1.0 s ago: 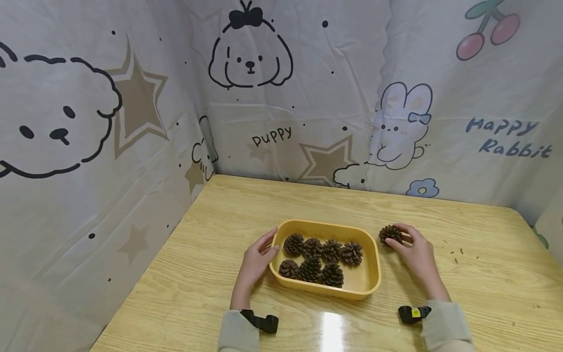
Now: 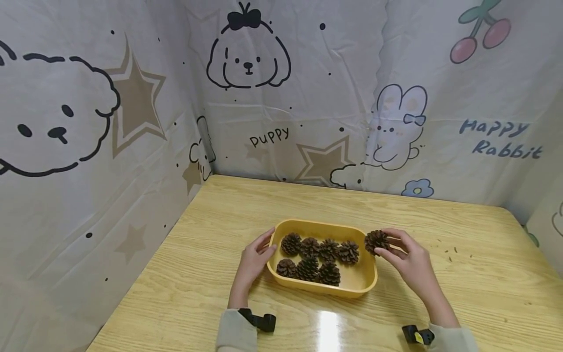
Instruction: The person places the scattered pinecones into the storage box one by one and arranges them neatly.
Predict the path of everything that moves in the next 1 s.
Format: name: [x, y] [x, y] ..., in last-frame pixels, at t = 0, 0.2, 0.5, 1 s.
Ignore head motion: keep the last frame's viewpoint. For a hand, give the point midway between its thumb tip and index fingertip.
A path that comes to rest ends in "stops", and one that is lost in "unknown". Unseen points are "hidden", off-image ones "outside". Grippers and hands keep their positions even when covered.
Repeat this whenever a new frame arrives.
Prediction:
brown pinecone: [376, 242] [372, 248] [363, 258] hidden
right hand: [374, 238] [369, 244] [359, 255] unknown

